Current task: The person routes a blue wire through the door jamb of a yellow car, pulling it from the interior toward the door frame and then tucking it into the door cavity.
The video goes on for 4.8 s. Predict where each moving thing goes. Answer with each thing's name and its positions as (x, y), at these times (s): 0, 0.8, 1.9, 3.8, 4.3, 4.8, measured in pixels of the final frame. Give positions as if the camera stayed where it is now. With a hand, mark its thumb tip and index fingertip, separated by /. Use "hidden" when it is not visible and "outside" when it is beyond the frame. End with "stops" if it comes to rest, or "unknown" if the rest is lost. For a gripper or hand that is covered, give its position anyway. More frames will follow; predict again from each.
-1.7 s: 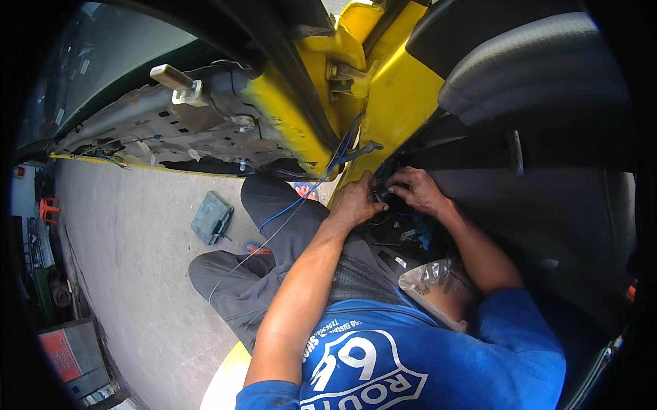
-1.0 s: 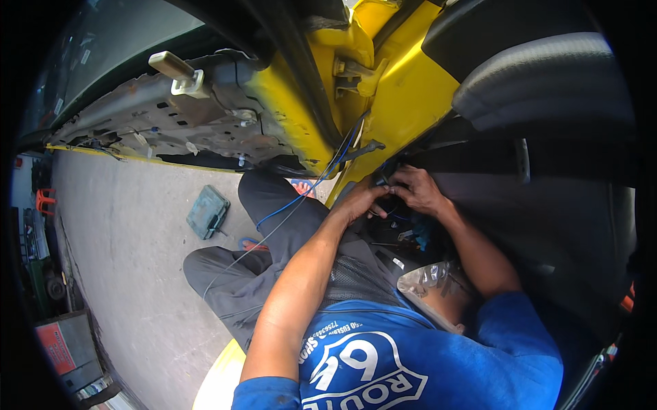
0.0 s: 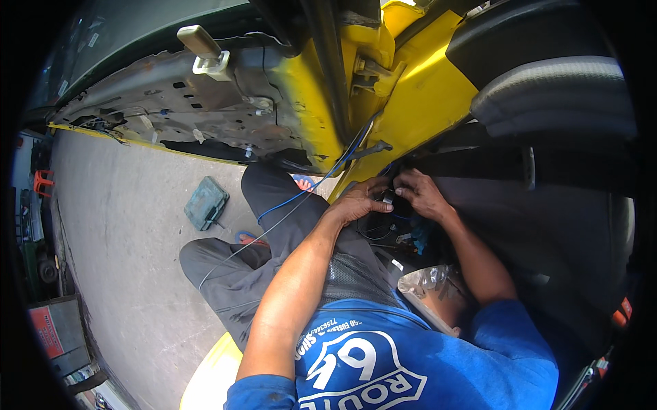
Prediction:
black electrical tape roll: (387, 198) (380, 180) (388, 190) (385, 195) (383, 194) (378, 175)
left hand: (392, 209)/(389, 179) (394, 185)/(380, 172) (384, 182)/(377, 167) (392, 206)/(381, 196) (393, 200)/(381, 190) (382, 172)/(380, 173)

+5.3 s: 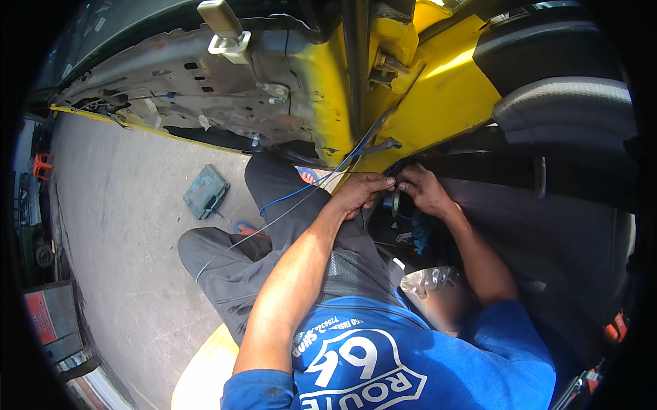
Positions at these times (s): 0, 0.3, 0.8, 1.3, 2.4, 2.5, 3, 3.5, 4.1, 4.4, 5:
blue wire: (323, 179) (324, 179) (325, 177) (325, 179) (338, 173) (332, 174) (324, 168) (327, 170) (333, 166) stops
black electrical tape roll: (394, 203) (390, 194) (399, 197) (399, 200) (431, 256) (434, 254) hidden hidden hidden hidden hidden
left hand: (391, 181)/(391, 182) (391, 203)/(391, 185) (400, 207)/(394, 192) (395, 194)/(387, 191) (397, 197)/(387, 195) (388, 192)/(382, 188) (366, 184)/(363, 182) (371, 188)/(362, 187) (385, 194)/(366, 202) (378, 206)/(371, 197) (393, 249)/(384, 237)
right hand: (401, 188)/(401, 182) (401, 191)/(402, 187) (410, 190)/(406, 185) (402, 201)/(404, 192) (430, 256)/(429, 250) (429, 252)/(428, 245) (425, 249)/(424, 238) (424, 244)/(422, 229) (356, 229)/(353, 229) (382, 221)/(376, 217) (399, 169)/(387, 174)

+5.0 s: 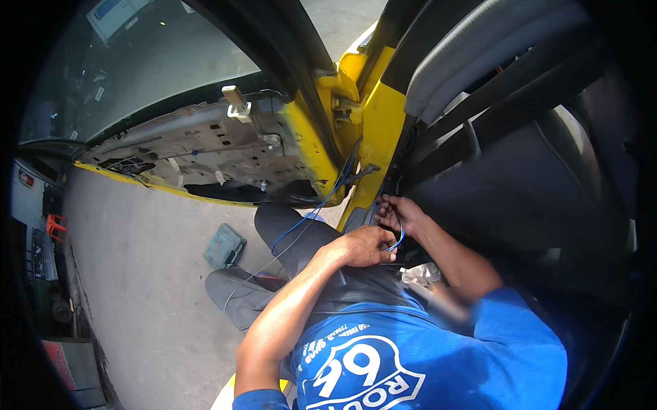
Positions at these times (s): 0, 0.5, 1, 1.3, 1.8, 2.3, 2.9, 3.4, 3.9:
blue wire: (326, 199) (330, 191) (311, 184) (308, 179) (305, 186) (301, 193) (330, 213) (293, 195) (314, 221)
thin gray-green wire: (289, 245) (327, 193) (309, 186) (306, 179) (303, 186) (299, 191) (318, 190) (294, 187) (292, 212)
left hand: (391, 254)/(382, 246) (329, 224)/(314, 203) (292, 225)/(285, 231) (277, 215)/(268, 226) (260, 231)/(247, 241) (246, 240)/(244, 244) (295, 236)/(287, 232) (239, 234)/(237, 234) (249, 279)/(243, 259)
right hand: (387, 192)/(377, 198) (404, 197)/(399, 202) (397, 204)/(392, 211) (400, 207)/(395, 211) (414, 235)/(413, 237) (416, 234)/(416, 238) (420, 237)/(425, 237) (382, 223)/(380, 213) (373, 216)/(385, 210)

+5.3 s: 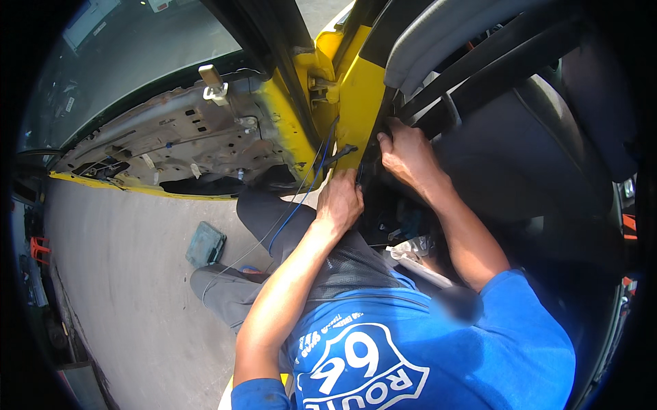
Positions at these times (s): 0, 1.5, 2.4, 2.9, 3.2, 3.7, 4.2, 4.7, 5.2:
blue wire: (307, 192) (356, 188) (366, 217) (329, 229) (335, 214) (326, 196) (329, 215) (336, 235) (360, 223)
thin gray-green wire: (286, 210) (348, 202) (364, 221) (334, 176) (343, 199) (344, 200) (322, 235) (293, 236) (368, 207)
left hand: (356, 191)/(351, 172) (338, 158)/(351, 160) (367, 201)/(375, 211) (318, 178)/(330, 183) (338, 204)/(347, 213) (327, 192)/(338, 195) (320, 195)/(333, 197) (269, 202)/(263, 200) (420, 229)/(409, 199)
right hand: (381, 139)/(390, 133) (399, 228)/(397, 223) (373, 190)/(369, 191) (388, 202)/(369, 189) (380, 208)/(367, 204) (379, 208)/(364, 203) (387, 218)/(383, 214) (402, 232)/(400, 226) (405, 226)/(402, 222)

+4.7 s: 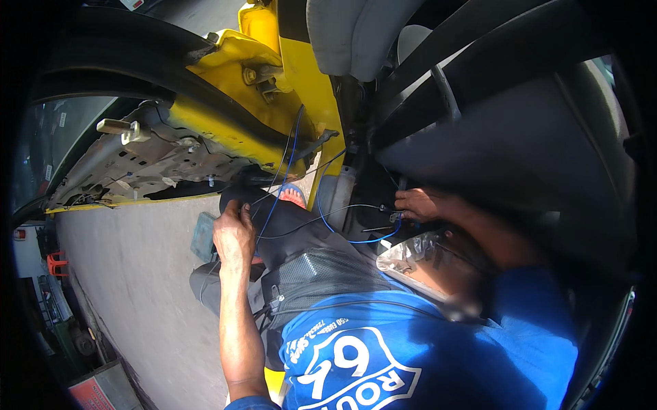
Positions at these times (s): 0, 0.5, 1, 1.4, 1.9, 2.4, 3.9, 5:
blue wire: (328, 224) (350, 216) (343, 209) (357, 212) (351, 186) (351, 179) (301, 197) (295, 183)
thin gray-green wire: (277, 236) (359, 198) (329, 168) (338, 168) (366, 209) (359, 195) (278, 215) (271, 199)
left hand: (245, 206)/(241, 202) (417, 225)/(405, 188) (327, 218)/(327, 209) (342, 220)/(348, 215) (336, 155)/(329, 147) (313, 117)/(308, 117) (356, 178)/(352, 165) (363, 156)/(368, 160)
right hand: (402, 219)/(400, 212) (402, 217)/(399, 211) (412, 202)/(418, 198) (381, 223)/(373, 203) (400, 229)/(404, 227) (404, 223)/(408, 222) (378, 217)/(375, 214) (378, 214)/(381, 215)

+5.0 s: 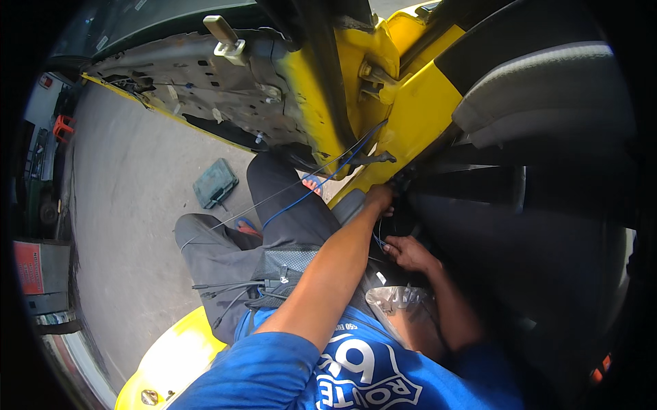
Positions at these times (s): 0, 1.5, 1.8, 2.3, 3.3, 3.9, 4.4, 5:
blue wire: (326, 180) (326, 90) (290, 123) (276, 147) (328, 187) (328, 178) (330, 181) (350, 170)
thin gray-green wire: (298, 182) (236, 222) (292, 122) (284, 139) (331, 123) (327, 126) (332, 133) (354, 131)
left hand: (398, 190)/(400, 196) (289, 90)/(302, 123) (232, 128)/(226, 145) (229, 171)/(222, 184) (308, 128)/(290, 152) (291, 138)/(278, 167) (293, 145)/(276, 159) (342, 141)/(338, 145)
right hand: (386, 247)/(388, 250) (397, 206)/(391, 211) (401, 219)/(395, 225) (404, 216)/(396, 221) (402, 217)/(395, 223) (395, 214)/(389, 220) (396, 217)/(397, 209) (439, 154)/(444, 153)

